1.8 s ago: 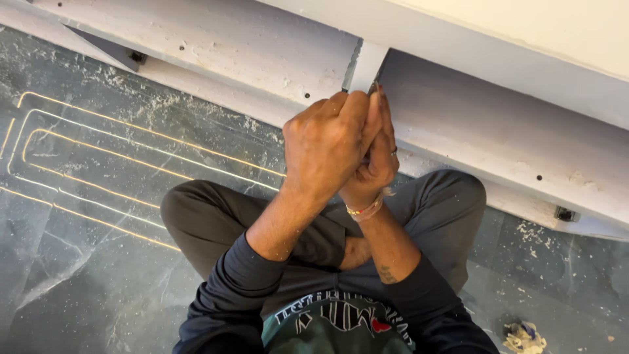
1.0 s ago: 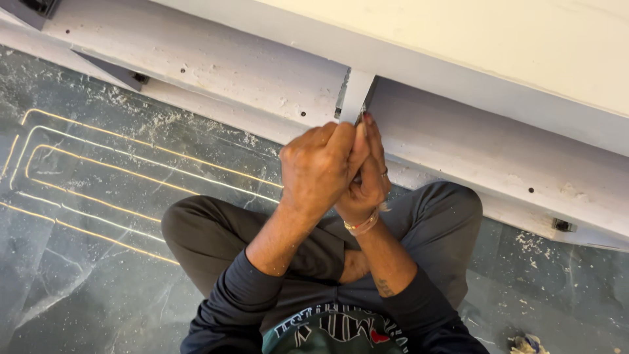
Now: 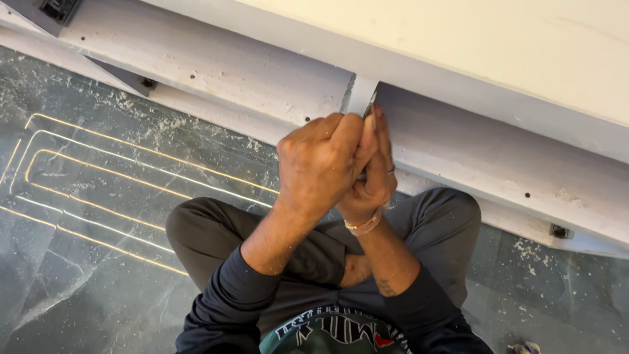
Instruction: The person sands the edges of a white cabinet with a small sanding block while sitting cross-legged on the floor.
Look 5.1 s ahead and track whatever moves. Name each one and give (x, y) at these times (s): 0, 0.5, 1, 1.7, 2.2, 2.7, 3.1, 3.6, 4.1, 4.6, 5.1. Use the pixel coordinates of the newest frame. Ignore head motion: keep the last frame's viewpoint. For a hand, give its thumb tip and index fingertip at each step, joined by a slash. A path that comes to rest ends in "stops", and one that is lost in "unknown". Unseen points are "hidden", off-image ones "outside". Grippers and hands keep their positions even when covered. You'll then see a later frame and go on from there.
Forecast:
slotted metal scraper blade: (369, 110) (392, 146) (375, 181) (347, 155) (348, 164) (352, 151) (345, 159) (355, 146) (348, 157) (364, 137) (351, 150)
left hand: (375, 113)/(349, 141) (359, 119)/(338, 135) (365, 123)/(341, 96) (351, 161)/(339, 171) (355, 162)/(343, 172) (356, 160)/(344, 171) (353, 159)/(342, 171) (356, 160)/(343, 170) (356, 159)/(343, 170) (362, 149)/(347, 162) (358, 154)/(345, 167)
right hand: (336, 141)/(368, 114) (375, 166)/(393, 139) (367, 199)/(386, 174) (332, 172)/(350, 155) (338, 170)/(353, 154) (337, 170)/(355, 153) (338, 167)/(353, 152) (340, 168)/(355, 152) (341, 168)/(355, 151) (346, 161)/(364, 141) (342, 165)/(358, 147)

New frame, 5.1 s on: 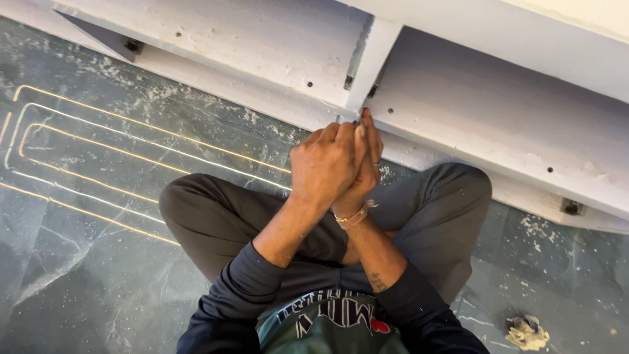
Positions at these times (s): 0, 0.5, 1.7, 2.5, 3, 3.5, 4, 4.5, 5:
slotted metal scraper blade: (354, 123) (366, 101) (358, 114) (358, 116) (362, 108) (359, 116) (372, 91) (359, 110) (364, 99)
left hand: (362, 128)/(346, 142) (362, 118)/(346, 133) (361, 123)/(345, 137) (363, 114)/(346, 131) (360, 119)/(343, 135) (367, 111)/(349, 130) (364, 107)/(350, 124) (365, 111)/(347, 129) (361, 111)/(348, 126)
right hand: (343, 139)/(361, 120) (344, 132)/(364, 109) (343, 132)/(361, 110) (349, 129)/(362, 107) (347, 128)/(361, 106) (350, 128)/(363, 105) (351, 122)/(368, 99) (347, 122)/(360, 101) (349, 122)/(362, 101)

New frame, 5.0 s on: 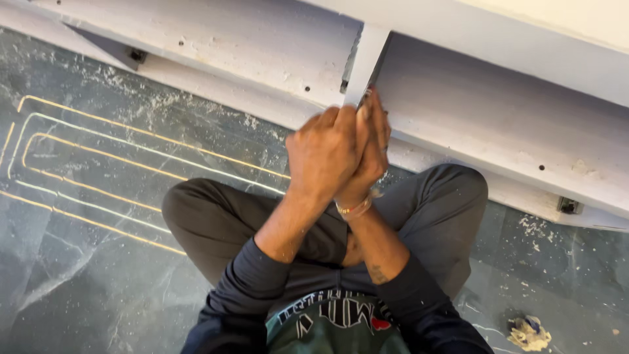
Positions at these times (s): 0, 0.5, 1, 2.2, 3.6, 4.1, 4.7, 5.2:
slotted metal scraper blade: (362, 103) (367, 104) (357, 116) (422, 183) (392, 229) (363, 116) (350, 77) (351, 76)
left hand: (359, 115)/(347, 129) (361, 114)/(346, 131) (361, 112)/(346, 127) (364, 92)/(342, 64) (359, 215)/(368, 196) (359, 119)/(352, 114) (357, 85)/(339, 91) (359, 82)/(339, 89)
right hand: (348, 125)/(360, 105) (349, 126)/(361, 107) (347, 124)/(357, 103) (410, 195)/(428, 170) (410, 209)/(389, 178) (377, 127)/(371, 110) unknown

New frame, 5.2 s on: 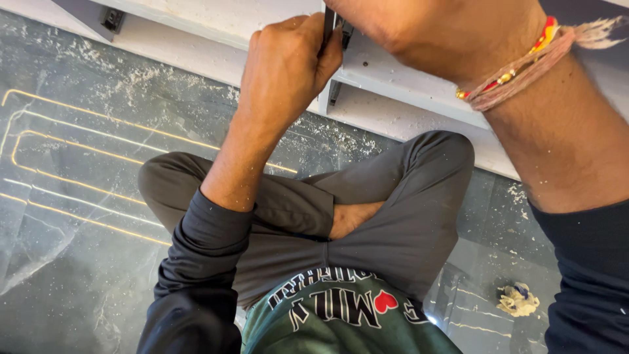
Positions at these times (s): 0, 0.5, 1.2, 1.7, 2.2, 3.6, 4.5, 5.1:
slotted metal scraper blade: (328, 24) (330, 31) (292, 70) (316, 42) (316, 30) (334, 29) (325, 24) (334, 34)
left hand: (337, 30)/(317, 40) (341, 38)/(321, 49) (342, 92)/(313, 28) (320, 93)/(339, 61) (316, 84)/(324, 62) (352, 78)/(343, 63) (358, 79)/(346, 64) (352, 80)/(339, 66)

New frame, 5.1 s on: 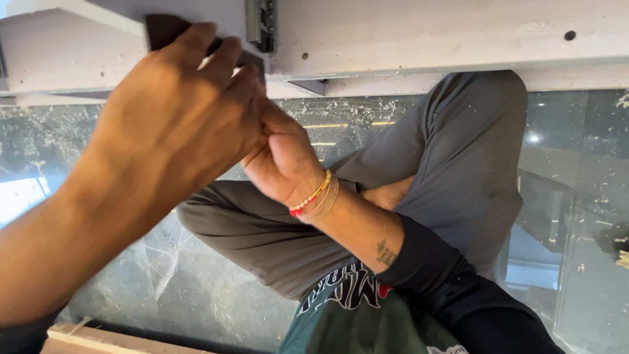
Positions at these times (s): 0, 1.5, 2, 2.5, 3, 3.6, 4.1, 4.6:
slotted metal scraper blade: (204, 49) (185, 54) (196, 50) (185, 55) (185, 47) (201, 52) (178, 56) (209, 39)
left hand: (232, 105)/(211, 95) (219, 120)/(205, 97) (225, 113)/(205, 96) (214, 123)/(196, 108) (226, 110)/(213, 88) (225, 113)/(209, 94) (221, 123)/(207, 95) (225, 95)/(209, 87)

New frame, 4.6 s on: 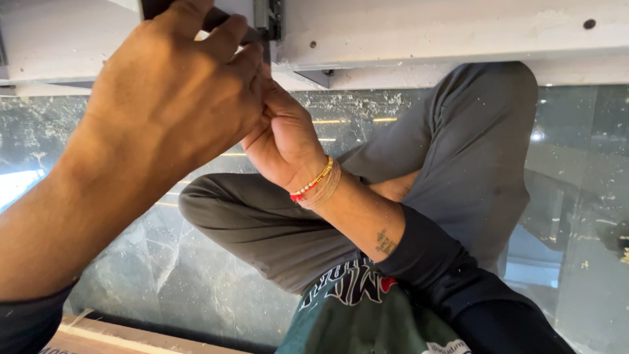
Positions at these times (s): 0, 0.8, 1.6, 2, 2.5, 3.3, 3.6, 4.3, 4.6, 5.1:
slotted metal scraper blade: (204, 24) (190, 34) (189, 61) (185, 57) (205, 47) (206, 36) (211, 43) (206, 43) (206, 42) (381, 119)
left hand: (223, 85)/(206, 76) (236, 115)/(214, 101) (238, 102)/(224, 79) (234, 104)/(219, 76) (229, 110)/(216, 94) (241, 97)/(214, 92) (230, 111)/(206, 104) (229, 105)/(216, 98) (228, 109)/(210, 105) (293, 192)/(310, 180)
right hand: (254, 85)/(237, 67) (255, 104)/(233, 81) (254, 102)/(236, 73) (256, 99)/(235, 80) (257, 104)/(241, 75) (257, 100)/(237, 75) (261, 99)/(243, 71) (262, 102)/(245, 79) (261, 106)/(249, 77) (383, 130)/(372, 120)

